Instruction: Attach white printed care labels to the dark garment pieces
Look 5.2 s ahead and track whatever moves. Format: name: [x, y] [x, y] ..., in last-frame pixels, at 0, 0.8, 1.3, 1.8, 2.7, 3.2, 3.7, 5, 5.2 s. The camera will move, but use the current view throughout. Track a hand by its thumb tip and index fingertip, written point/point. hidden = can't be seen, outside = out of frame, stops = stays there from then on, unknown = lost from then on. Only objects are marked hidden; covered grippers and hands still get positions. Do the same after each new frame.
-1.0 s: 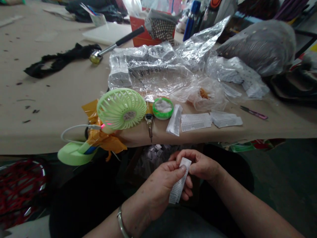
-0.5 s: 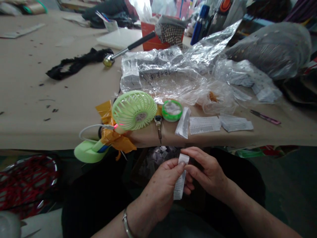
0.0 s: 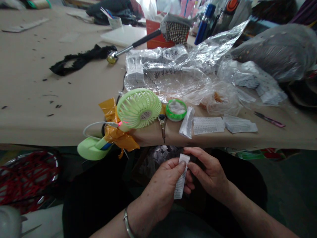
white printed care label set: [181, 177] [178, 181] [173, 178] [167, 175] [164, 152] [164, 151] [160, 154] hidden hidden
left hand: [188, 161]/[192, 169] [188, 167]/[190, 181] [181, 162]/[185, 173] [176, 160]/[178, 173] [162, 148]/[167, 151] [160, 145]/[166, 148] [162, 156]/[165, 149] [198, 147]/[200, 150] [195, 151]/[198, 153]
right hand: [190, 164]/[185, 152] [182, 171]/[177, 166] [179, 169]/[174, 154] [171, 156]/[172, 160] [168, 146]/[167, 150] [169, 143]/[167, 147] [189, 148]/[186, 144] [203, 155]/[200, 145] [205, 137]/[202, 131]

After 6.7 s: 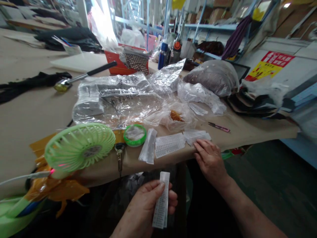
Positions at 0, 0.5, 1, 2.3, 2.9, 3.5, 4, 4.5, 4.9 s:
white printed care label set: [161, 200] [159, 201] [154, 201] [160, 222] [150, 216] [142, 217] [124, 198] [121, 191] [122, 189]
left hand: [168, 181]/[170, 188] [166, 182]/[168, 188] [160, 187]/[163, 187] [165, 204]/[171, 210] [159, 200]/[164, 206] [151, 198]/[156, 208] [130, 203]/[136, 201] [119, 187]/[125, 192] [119, 185]/[125, 190]
right hand: [196, 153]/[194, 142] [200, 156]/[197, 153] [157, 212]/[152, 217] [165, 215]/[154, 200] [157, 201]/[152, 180] [150, 191]/[150, 189] [128, 194]/[130, 197] [124, 185]/[126, 191] [125, 181]/[127, 186]

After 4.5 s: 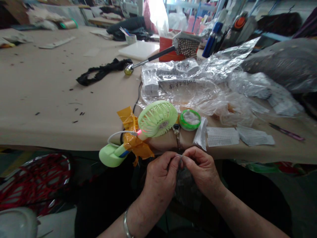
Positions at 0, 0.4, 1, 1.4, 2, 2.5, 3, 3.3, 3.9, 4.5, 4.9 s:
white printed care label set: [180, 162] [180, 161] [179, 168] hidden hidden hidden hidden hidden hidden hidden hidden
white printed care label set: hidden hidden hidden hidden [205, 144] [204, 174] [206, 176] [209, 180] [211, 181] [213, 183] [208, 181]
left hand: [178, 158]/[183, 164] [178, 156]/[182, 162] [178, 162]/[182, 165] [181, 170]/[184, 167] [209, 155]/[214, 163] [212, 161]/[214, 164] [215, 165]/[218, 168] [221, 168]/[223, 168] [219, 168]/[218, 173] [219, 169]/[220, 175] [219, 171]/[215, 172]
right hand: [183, 158]/[184, 163] [182, 155]/[183, 160] [191, 165]/[189, 163] [206, 150]/[205, 145] [211, 159]/[211, 162] [219, 155]/[216, 145] [224, 166]/[219, 168] [213, 186]/[208, 192] [248, 157]/[255, 143] [259, 162]/[257, 158] [212, 193]/[206, 193]

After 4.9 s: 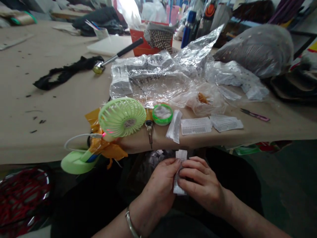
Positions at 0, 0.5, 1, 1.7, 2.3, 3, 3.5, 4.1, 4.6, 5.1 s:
white printed care label set: [180, 173] [180, 177] [186, 189] [175, 185] [160, 179] [152, 159] [152, 158] hidden hidden hidden
left hand: [188, 162]/[187, 163] [186, 163]/[190, 168] [195, 177]/[198, 187] [184, 171]/[187, 179] [167, 170]/[171, 179] [150, 156]/[156, 158] [149, 153]/[155, 156] [149, 163]/[153, 160] [153, 166]/[157, 164] [169, 167]/[173, 169]
right hand: [183, 183]/[178, 184] [194, 173]/[191, 160] [194, 184]/[183, 174] [182, 172]/[177, 158] [163, 162]/[165, 167] [155, 153]/[155, 157] [154, 151]/[155, 155] [162, 160]/[160, 164] [176, 128]/[174, 125] [182, 143]/[177, 144]

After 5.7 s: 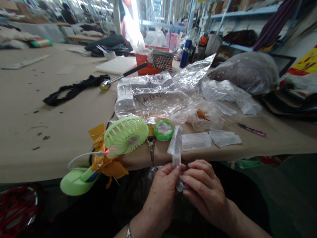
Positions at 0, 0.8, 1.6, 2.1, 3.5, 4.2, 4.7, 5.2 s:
white printed care label set: [177, 172] [184, 184] [188, 189] [190, 190] [189, 208] [176, 202] [162, 202] [155, 175]
left hand: [186, 164]/[187, 168] [191, 173]/[195, 175] [195, 174]/[197, 179] [197, 177]/[200, 181] [196, 191]/[203, 213] [184, 187]/[188, 197] [168, 187]/[173, 200] [156, 179]/[161, 177]
right hand: [188, 183]/[183, 179] [199, 177]/[193, 179] [223, 157]/[224, 143] [232, 155]/[229, 153] [196, 201]/[184, 187] [183, 186]/[175, 175] [168, 180]/[168, 180] [159, 173]/[160, 178]

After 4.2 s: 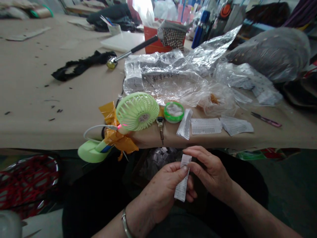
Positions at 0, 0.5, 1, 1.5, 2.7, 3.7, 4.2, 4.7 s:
white printed care label set: [183, 177] [169, 176] [163, 153] [163, 153] hidden hidden hidden hidden
white printed care label set: hidden hidden hidden hidden hidden [186, 161] [193, 162] [191, 164]
left hand: [191, 166]/[194, 174] [176, 164]/[180, 175] [164, 156]/[168, 155] [160, 149]/[165, 153] [167, 162]/[171, 160] [192, 152]/[194, 154] [200, 151]/[203, 153] [201, 154]/[200, 157]
right hand: [191, 164]/[183, 154] [176, 158]/[175, 159] [167, 151]/[168, 156] [166, 147]/[166, 152] [189, 141]/[186, 133] [205, 138]/[200, 135] [198, 169]/[194, 172] [217, 154]/[214, 145]

